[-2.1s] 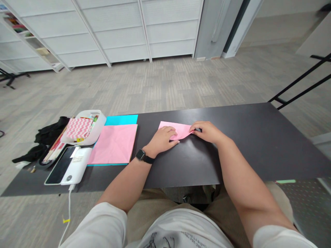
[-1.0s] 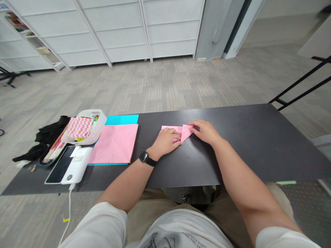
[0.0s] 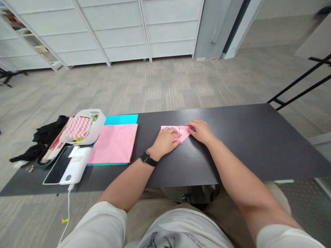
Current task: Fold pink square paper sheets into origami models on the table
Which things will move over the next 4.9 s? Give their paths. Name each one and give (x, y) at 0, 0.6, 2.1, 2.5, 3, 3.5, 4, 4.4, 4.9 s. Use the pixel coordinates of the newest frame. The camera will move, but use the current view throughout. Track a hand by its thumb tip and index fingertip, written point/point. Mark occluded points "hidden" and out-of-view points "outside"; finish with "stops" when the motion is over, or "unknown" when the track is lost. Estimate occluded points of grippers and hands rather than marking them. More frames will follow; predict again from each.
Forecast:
left hand: (181, 142)/(182, 138) (181, 141)/(182, 137) (179, 141)/(180, 134) (179, 141)/(180, 134) (179, 140)/(180, 134) (178, 136)/(180, 134) (176, 136)/(180, 133) (174, 136)/(179, 133) (175, 136)/(179, 129)
right hand: (189, 129)/(185, 127) (188, 128)/(185, 125) (188, 127)/(194, 115) (191, 125)/(197, 114) (194, 122)/(197, 116) (191, 124)/(190, 122) (184, 134)/(184, 136) (182, 139)/(181, 142) (183, 133)/(181, 132)

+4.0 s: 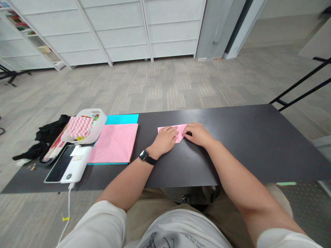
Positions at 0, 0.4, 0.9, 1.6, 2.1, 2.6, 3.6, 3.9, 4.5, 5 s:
left hand: (176, 136)/(180, 134) (175, 136)/(180, 133) (175, 137)/(180, 129) (182, 143)/(180, 136) (175, 132)/(176, 133) (169, 125)/(167, 122) (181, 142)/(178, 132) (179, 139)/(177, 133) (179, 138)/(179, 137) (180, 141)/(180, 135)
right hand: (184, 134)/(184, 136) (182, 140)/(181, 142) (183, 133)/(182, 133) (189, 133)/(182, 132) (191, 127)/(187, 123) (192, 119)/(188, 117) (194, 129)/(187, 121) (193, 127)/(187, 127) stops

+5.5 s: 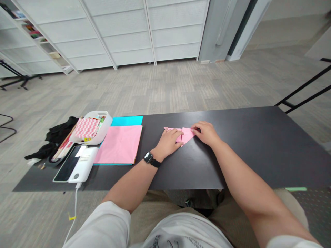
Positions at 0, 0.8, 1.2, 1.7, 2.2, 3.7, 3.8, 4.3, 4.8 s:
folded pink origami paper: (183, 134) (182, 135) (183, 135) (183, 135) (183, 134) (183, 134) (184, 134) (186, 123) (186, 126)
left hand: (183, 143)/(184, 136) (183, 143)/(185, 136) (183, 140)/(184, 135) (180, 139)/(184, 136) (184, 144)/(184, 136) (183, 146)/(187, 137) (183, 146)/(187, 137) (180, 134)/(175, 121) (176, 130)/(177, 129)
right hand: (193, 130)/(191, 130) (192, 129)/(189, 126) (185, 140)/(184, 127) (184, 142)/(184, 126) (193, 130)/(198, 118) (189, 132)/(186, 129) (190, 132)/(188, 130) (195, 124)/(196, 126) (195, 127)/(194, 128)

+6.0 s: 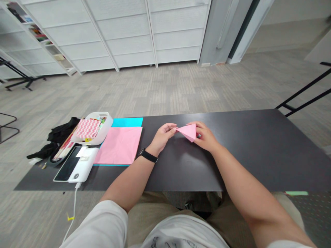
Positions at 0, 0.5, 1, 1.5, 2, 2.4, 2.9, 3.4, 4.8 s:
folded pink origami paper: (188, 132) (189, 138) (183, 133) (181, 146) (183, 143) (184, 144) (183, 143) stops
left hand: (177, 129)/(176, 127) (178, 129)/(179, 129) (172, 124)/(171, 127) (178, 131)/(177, 128) (179, 137)/(181, 133) (178, 139)/(181, 133) (177, 137)/(181, 132) (172, 139)/(177, 136) (178, 140)/(182, 133)
right hand: (188, 136)/(185, 134) (185, 142)/(183, 134) (197, 125)/(195, 123) (187, 137)/(184, 129) (187, 135)/(185, 129) (185, 137)/(182, 133) (185, 136)/(182, 131) (185, 136)/(182, 132) (188, 137)/(184, 134)

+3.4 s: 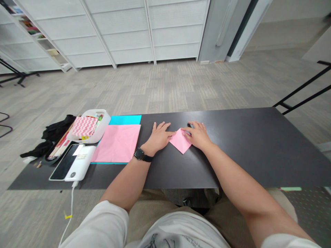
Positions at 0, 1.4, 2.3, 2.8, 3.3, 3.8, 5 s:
folded pink origami paper: (181, 141) (181, 139) (179, 139) (179, 140) (178, 137) (176, 132) (179, 134)
left hand: (171, 136)/(176, 134) (177, 138)/(180, 131) (174, 138)/(178, 130) (168, 143)/(171, 138) (174, 136)/(177, 132) stops
right hand: (184, 134)/(181, 129) (187, 135)/(183, 132) (183, 136)/(181, 131) (182, 136)/(180, 131) (181, 133)/(179, 128) (191, 130)/(181, 126) (188, 131)/(182, 132)

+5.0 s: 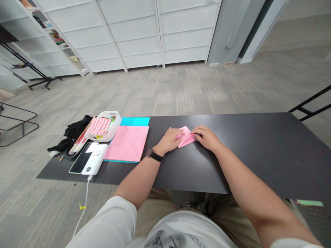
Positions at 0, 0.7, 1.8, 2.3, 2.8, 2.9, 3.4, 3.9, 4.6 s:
left hand: (181, 139)/(186, 135) (186, 143)/(188, 141) (187, 145)/(188, 143) (187, 145)/(188, 143) (188, 146)/(188, 143) (188, 146)/(188, 143) (188, 145)/(190, 136) (188, 143)/(190, 140) (189, 144)/(188, 140)

